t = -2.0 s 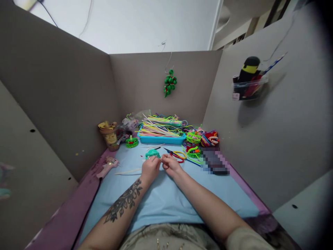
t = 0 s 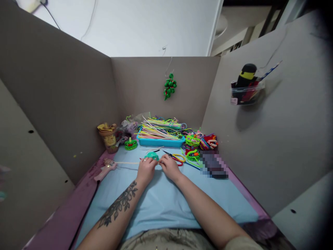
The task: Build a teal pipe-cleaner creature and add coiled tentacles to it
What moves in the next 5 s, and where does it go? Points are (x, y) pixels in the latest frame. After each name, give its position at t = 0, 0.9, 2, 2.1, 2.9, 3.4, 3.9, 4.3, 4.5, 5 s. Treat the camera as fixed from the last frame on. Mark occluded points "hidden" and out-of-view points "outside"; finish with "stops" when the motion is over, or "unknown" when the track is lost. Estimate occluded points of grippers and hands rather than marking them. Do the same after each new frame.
pale cream pipe cleaner: (135, 163) (135, 170) (134, 168) (134, 167) (136, 171) (136, 169) stops

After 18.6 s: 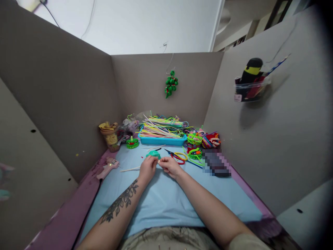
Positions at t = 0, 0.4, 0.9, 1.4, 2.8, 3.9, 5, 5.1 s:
pale cream pipe cleaner: (138, 169) (139, 170) (138, 171) (137, 173) (137, 175) (134, 176) (133, 179) (133, 179)

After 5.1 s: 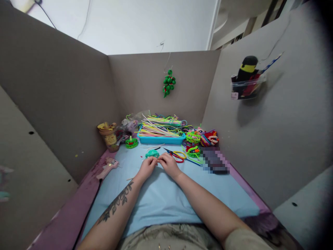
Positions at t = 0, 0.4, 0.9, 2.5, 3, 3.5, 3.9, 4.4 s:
pale cream pipe cleaner: (132, 178) (130, 179) (132, 180) (149, 157) (150, 157) (150, 157) (155, 157) (156, 157)

